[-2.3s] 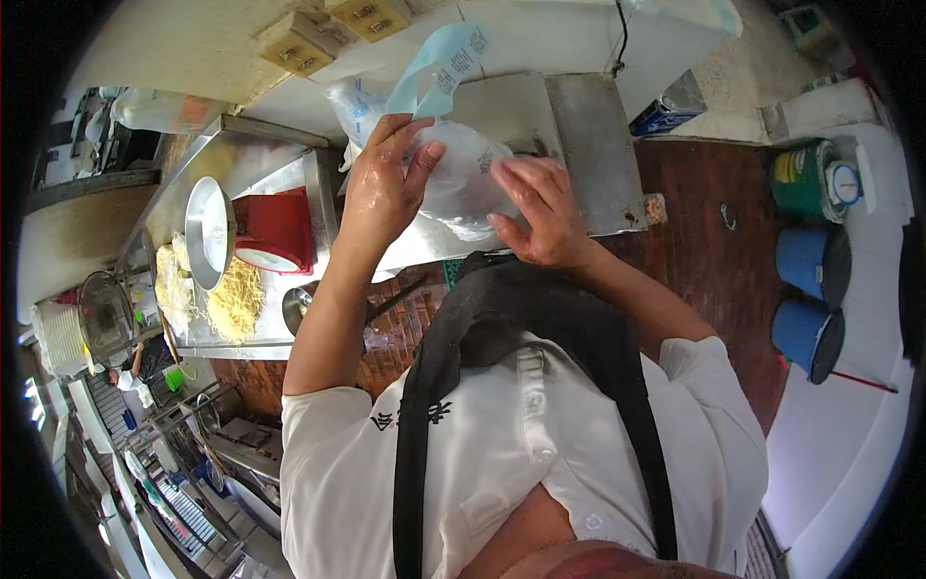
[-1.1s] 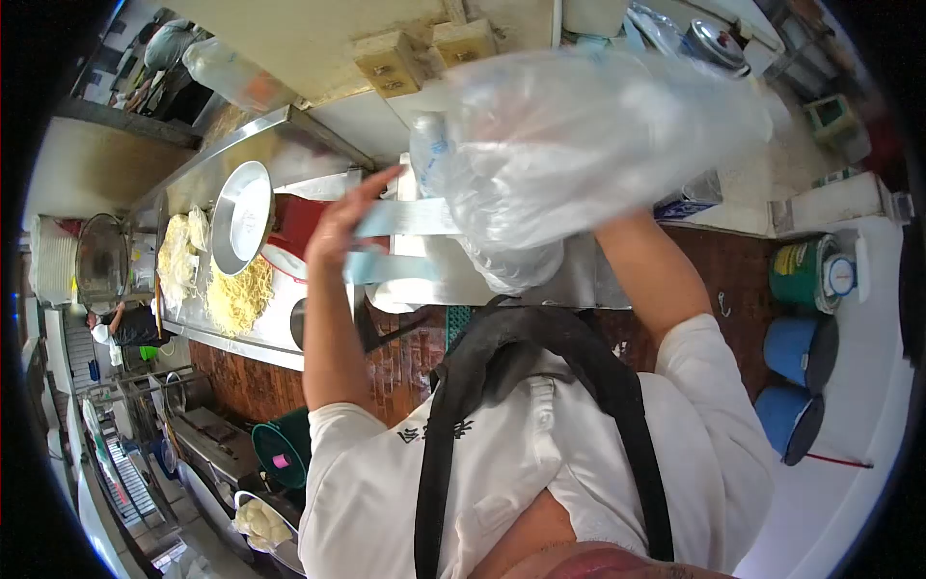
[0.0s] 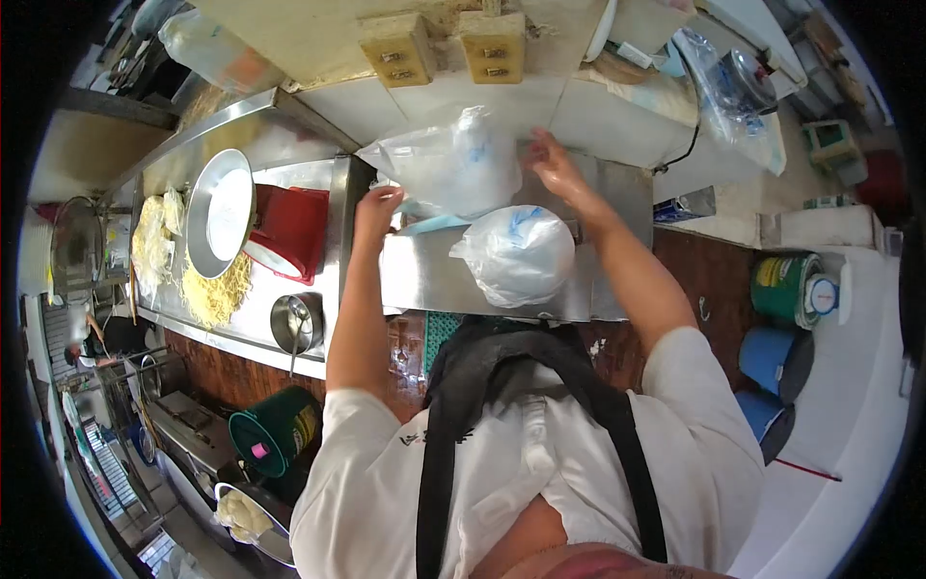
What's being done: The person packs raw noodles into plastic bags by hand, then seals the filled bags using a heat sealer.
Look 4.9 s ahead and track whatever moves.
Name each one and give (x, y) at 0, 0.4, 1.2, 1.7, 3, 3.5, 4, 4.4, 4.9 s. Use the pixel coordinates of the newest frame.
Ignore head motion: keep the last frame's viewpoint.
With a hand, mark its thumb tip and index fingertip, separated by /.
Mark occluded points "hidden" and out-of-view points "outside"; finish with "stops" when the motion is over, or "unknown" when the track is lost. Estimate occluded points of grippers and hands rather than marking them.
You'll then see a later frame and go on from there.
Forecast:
light blue label backing strip: (427, 224) (453, 222) (600, 215) (576, 222) (552, 200) (545, 205) (549, 181) (537, 150) (578, 202)
left hand: (401, 194)/(398, 190) (431, 229)/(414, 209) (565, 275)/(567, 256) (554, 260)/(539, 242) (559, 257)/(538, 221) (548, 251)/(530, 237) (552, 248)/(542, 216) (527, 180)/(519, 182) (337, 266)/(393, 206)
right hand: (526, 164)/(530, 134) (538, 180)/(531, 153) (631, 230)/(614, 207) (584, 277)/(614, 251) (596, 276)/(602, 267) (586, 264)/(590, 231) (594, 247)/(593, 228) (597, 254)/(599, 239) (608, 234)/(607, 201)

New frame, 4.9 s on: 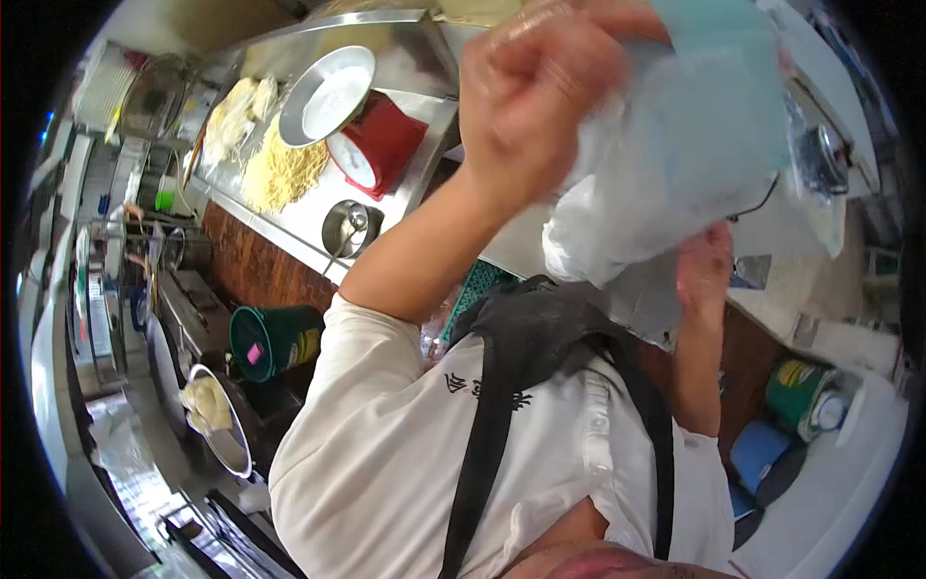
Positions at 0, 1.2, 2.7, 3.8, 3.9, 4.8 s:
light blue label backing strip: (716, 58) (535, 217) (632, 193) (640, 184) (661, 176) (594, 186)
clear plastic bag: (673, 159) (568, 140) (626, 133) stops
clear plastic bag: hidden hidden hidden (657, 240) (642, 236) (628, 221)
left hand: (571, 31)/(600, 38) (538, 109)/(542, 108) (610, 217)/(614, 195) (637, 196)/(649, 172) (650, 218)/(653, 183) (592, 219)/(574, 215)
right hand: (689, 215)/(693, 191) (605, 115)/(605, 112) (635, 221)/(652, 201) (671, 265)/(676, 254) (643, 271)/(649, 254) (646, 227)/(671, 202)

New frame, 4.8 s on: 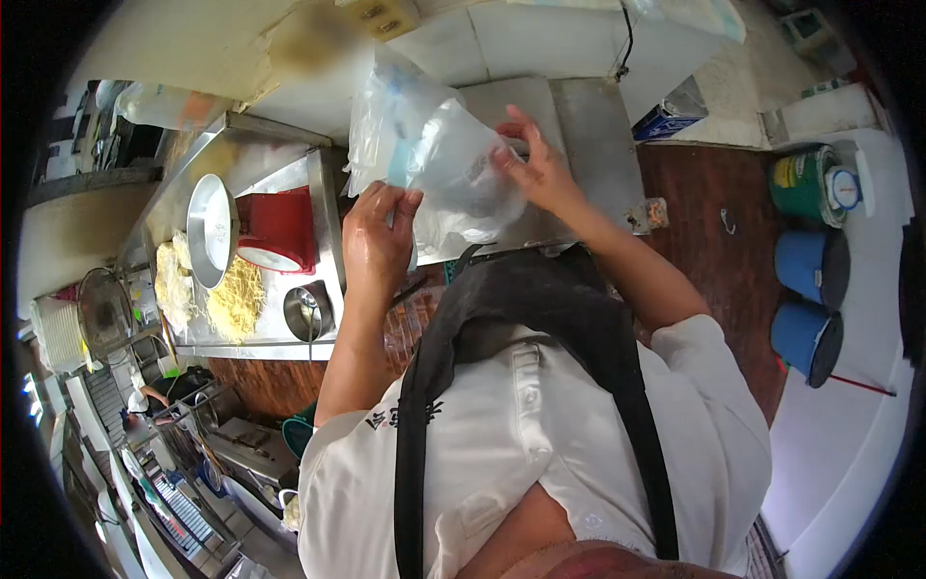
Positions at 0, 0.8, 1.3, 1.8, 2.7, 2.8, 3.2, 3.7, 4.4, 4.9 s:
light blue label backing strip: (401, 166) (367, 134) (164, 203) (405, 188) (486, 125) (498, 121) (310, 238) (391, 245) (437, 281) (441, 268)
clear plastic bag: (463, 166) (445, 169) (343, 159) (311, 192) (421, 126) (417, 124) (388, 104) stops
small printed sticker label: hidden hidden hidden hidden hidden hidden hidden (360, 155) (408, 173) (443, 171)
left hand: (418, 196)/(405, 203) (377, 179)/(365, 181) (216, 276)/(208, 262) (287, 122)/(319, 96) (401, 122)/(412, 122) (394, 132)/(402, 134) (295, 196)/(257, 159) (361, 193)/(371, 173) (422, 225)/(416, 203) (418, 219)/(417, 203)
right hand: (494, 154)/(511, 109) (527, 157)/(557, 111) (508, 120)/(500, 106) (333, 76)/(308, 41) (455, 112)/(458, 103) (461, 100)/(460, 100) (344, 156)/(327, 120) (383, 187)/(388, 138) (438, 190)/(434, 175) (465, 180)/(464, 172)

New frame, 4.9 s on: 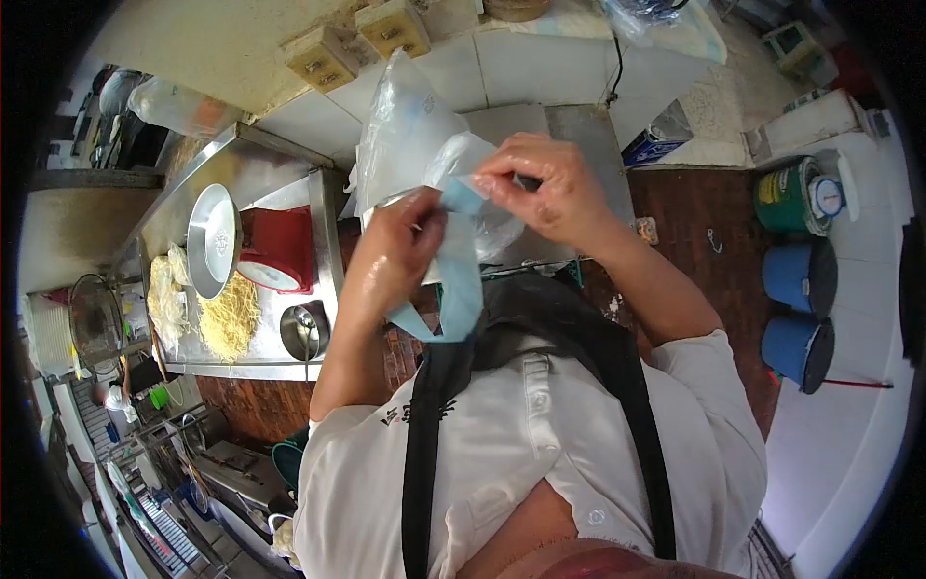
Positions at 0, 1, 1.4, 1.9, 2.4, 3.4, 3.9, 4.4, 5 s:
light blue label backing strip: (459, 268) (539, 265) (493, 239) (523, 179) (384, 178) (430, 176) (402, 193) (469, 77) outside
clear plastic bag: hidden (488, 178) (474, 175) (420, 146) (375, 60) (430, 113) (419, 121) (444, 117) (444, 117)
small printed sticker label: (462, 180) (500, 185) hidden hidden hidden hidden hidden hidden hidden
left hand: (437, 224)/(435, 210) (472, 169)/(455, 154) (413, 176)/(400, 170) (293, 194)/(299, 171) (305, 140)/(337, 132) (376, 147)/(369, 143) (391, 166)/(384, 146) outside outside
right hand: (485, 185)/(485, 178) (486, 207)/(531, 142) (533, 179)/(553, 147) (552, 110)/(528, 92) (413, 79)/(402, 67) (468, 121)/(470, 91) (466, 146)/(459, 113) outside outside

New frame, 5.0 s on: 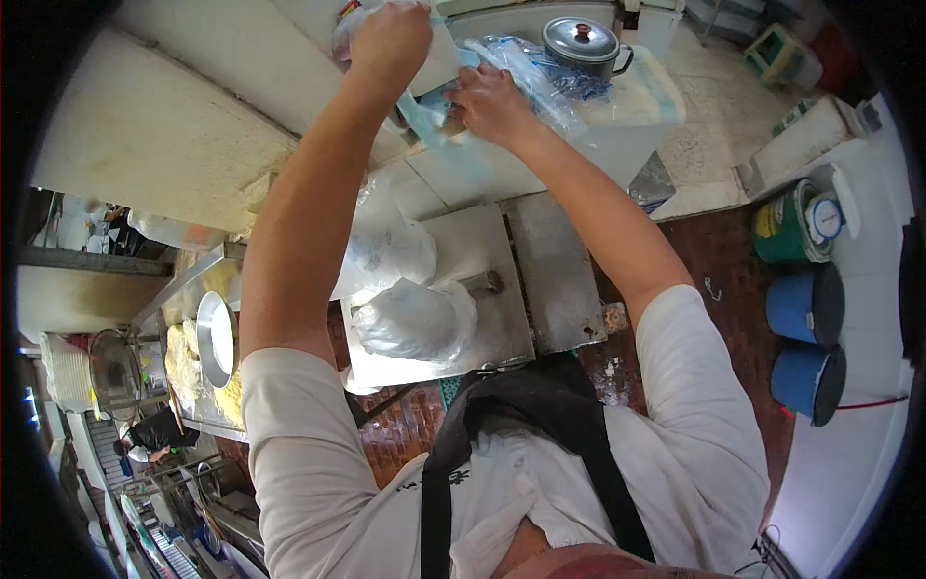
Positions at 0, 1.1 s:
light blue label backing strip: (427, 127) (430, 94)

